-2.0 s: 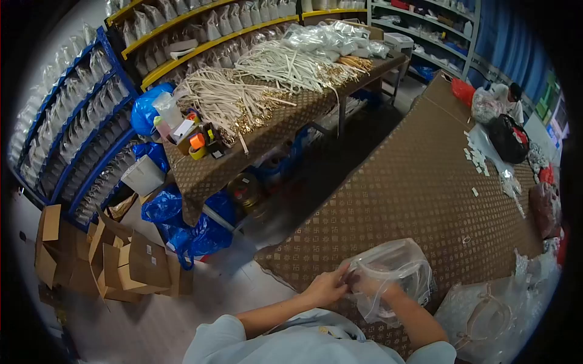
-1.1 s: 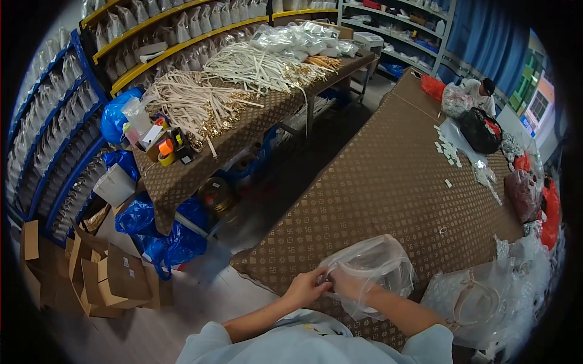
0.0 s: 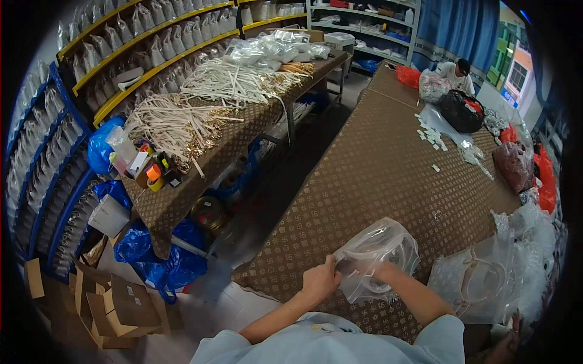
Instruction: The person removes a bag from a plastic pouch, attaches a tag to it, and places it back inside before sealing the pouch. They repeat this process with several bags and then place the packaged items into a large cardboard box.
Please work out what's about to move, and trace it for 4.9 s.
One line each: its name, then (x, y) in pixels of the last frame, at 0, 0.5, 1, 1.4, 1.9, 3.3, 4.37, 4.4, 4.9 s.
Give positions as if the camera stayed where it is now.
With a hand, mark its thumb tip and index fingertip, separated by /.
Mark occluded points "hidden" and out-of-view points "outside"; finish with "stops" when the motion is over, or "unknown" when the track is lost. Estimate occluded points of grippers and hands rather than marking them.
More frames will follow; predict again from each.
white handbag in clear zip pouch: (376, 261) (381, 254) (377, 259) (389, 262) (391, 253) (359, 243) (345, 234) (346, 233) (354, 242)
left hand: (338, 272)/(331, 260) (343, 271)/(338, 256) (337, 271)/(333, 250) (384, 270)/(396, 242) (346, 273)/(352, 269) (293, 196)/(290, 199) (404, 233)/(405, 219) (408, 234)/(409, 222) (409, 229)/(408, 228)
right hand: (351, 267)/(350, 262) (390, 221)/(385, 220) (380, 277)/(383, 268) (420, 243)/(426, 240) (444, 203)/(444, 204) (428, 247)/(426, 235) (419, 234)/(422, 232) stops

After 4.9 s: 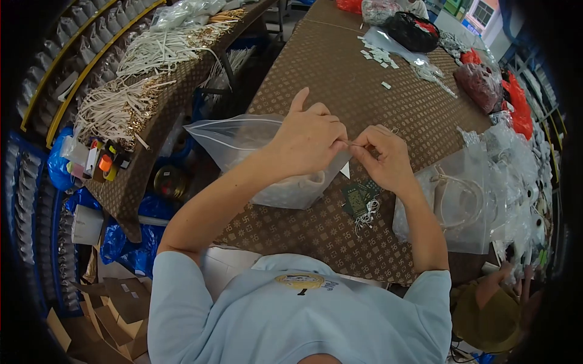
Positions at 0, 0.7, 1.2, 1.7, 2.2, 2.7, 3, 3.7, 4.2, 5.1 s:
white handbag in clear zip pouch: (271, 168) (277, 173) (278, 172) (294, 167) (330, 91) (325, 81) (287, 139) (289, 144) (296, 149) (288, 119)
left hand: (337, 143)/(335, 142) (235, 138)/(233, 137) (178, 131)/(174, 133) (263, 168)/(265, 146) (265, 171)/(253, 155) (277, 198)/(271, 179) (266, 110)/(242, 83) (263, 122)/(267, 127) (289, 121)/(297, 135) (240, 174)/(247, 177)
right hand: (354, 149)/(360, 147) (364, 164)/(372, 165) (372, 168)/(378, 169) (318, 197)/(330, 148) (341, 93)/(347, 93) (325, 88)/(334, 87) (304, 169)/(314, 148) (306, 124)/(309, 123) (294, 130)/(307, 132) (308, 92)/(310, 89)

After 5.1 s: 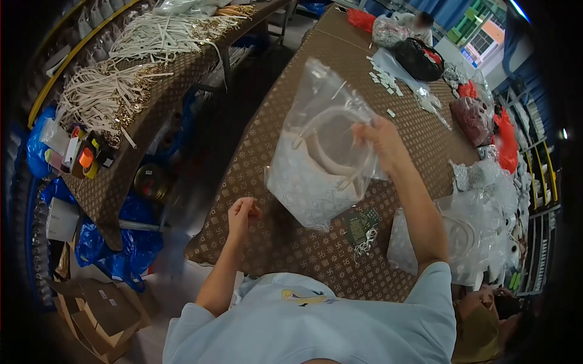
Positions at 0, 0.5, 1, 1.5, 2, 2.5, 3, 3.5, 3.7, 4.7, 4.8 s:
white handbag in clear zip pouch: (321, 155) (322, 106) (332, 107) stops
white handbag in clear zip pouch: (442, 238) (442, 238) (442, 238) (445, 234) (320, 203) (330, 207) (334, 222) (339, 211) (330, 206) (367, 124) (369, 122)
left hand: (248, 198)/(255, 201) (252, 222)/(252, 222) (250, 219)/(251, 223) (263, 217)/(265, 219) (292, 225)/(269, 188) (315, 225)/(314, 209) (365, 189)/(350, 208) (303, 213)/(305, 223) (316, 253)/(296, 212) (276, 246)/(273, 227) (275, 246)/(273, 227)
right hand: (349, 131)/(348, 125) (336, 73)/(341, 73) (447, 187)/(472, 171) (464, 226)/(465, 231) (355, 198)/(356, 193) (367, 184)/(369, 183) (355, 206)/(363, 205) (380, 184)/(384, 181) (360, 186)/(365, 168) (390, 94)/(391, 97) (396, 96)/(403, 98)

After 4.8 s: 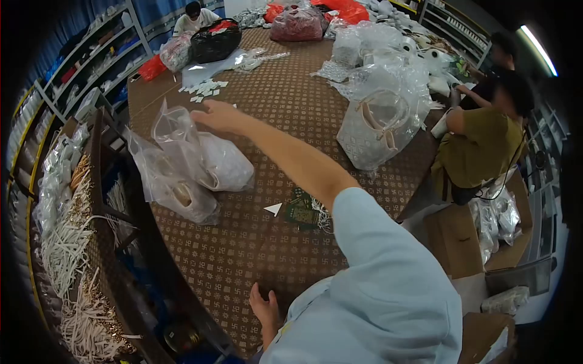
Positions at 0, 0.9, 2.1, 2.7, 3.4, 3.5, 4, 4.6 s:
white handbag in clear zip pouch: (208, 153) (206, 167) (231, 242) (261, 289) (243, 278) (248, 281) (255, 286) (249, 278)
white handbag in clear zip pouch: (381, 126) (355, 107) (268, 136) (278, 132) stops
left hand: (271, 293)/(255, 285) (220, 191)/(202, 196) (229, 278)/(215, 270) (264, 319)/(215, 305) (223, 301)/(207, 287) (230, 302)/(215, 292) (247, 309)/(201, 308) (315, 258)/(300, 249)
right hand: (194, 117)/(206, 104) (352, 90)/(355, 86) (282, 125)/(279, 123) (296, 175)/(306, 131) (310, 215)/(305, 208) (318, 212)/(319, 206) (308, 225)/(309, 205) (323, 251)/(325, 227)

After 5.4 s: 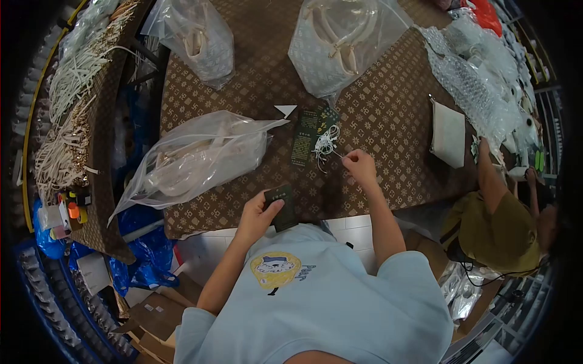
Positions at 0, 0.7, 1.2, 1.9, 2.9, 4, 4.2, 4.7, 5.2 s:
white handbag in clear zip pouch: (200, 159) (200, 159) (200, 159) (200, 159) (200, 159) (201, 175) (202, 168) (190, 156) (203, 153)
dark green hang tag: (281, 206) (287, 198) (274, 230) (244, 209) (234, 248) hidden hidden hidden hidden
white tag string: (338, 155) (311, 175) (273, 202) (247, 208) (249, 226) hidden hidden hidden hidden
left hand: (281, 202)/(281, 192) (264, 174)/(275, 174) (267, 217)/(271, 211) (239, 220)/(244, 200) (241, 231)/(245, 220) (231, 210)/(227, 197) (225, 187)/(214, 164) (178, 145)/(181, 127) (217, 168)/(222, 157)
right hand: (343, 159)/(347, 160) (304, 222)/(305, 216) (280, 196)/(270, 198) (246, 217)/(252, 220) (241, 233)/(258, 225) (233, 165)/(236, 160) (231, 158)/(236, 151) (220, 160)/(223, 155) (231, 162)/(226, 157)

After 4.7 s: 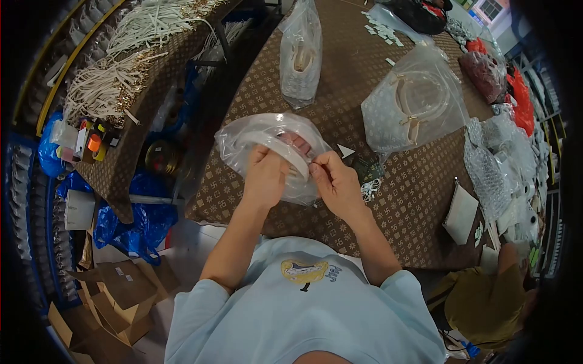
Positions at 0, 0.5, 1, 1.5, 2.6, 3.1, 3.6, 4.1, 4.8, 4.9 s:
white handbag in clear zip pouch: (275, 153) (277, 156) (277, 157) (275, 160) (289, 131) (280, 150) (280, 154) stops
dark green hang tag: hidden hidden hidden hidden hidden (291, 205) (293, 222) (298, 227) (285, 199) (284, 199)
left hand: (286, 139)/(293, 126) (291, 174)/(298, 167) (294, 174)/(302, 167) (274, 180)/(275, 172) (288, 188)/(281, 180) (307, 204)/(298, 191) (279, 207)/(283, 205) (288, 208)/(284, 202) (289, 206)/(290, 205) (290, 207)/(290, 206)
right hand: (313, 168)/(315, 165) (308, 174)/(306, 168) (310, 174)/(305, 166) (320, 184)/(317, 172) (297, 192)/(289, 182) (290, 192)/(290, 188) (300, 190)/(299, 184) (297, 196)/(297, 191) (298, 201)/(301, 195) (297, 203)/(300, 196)

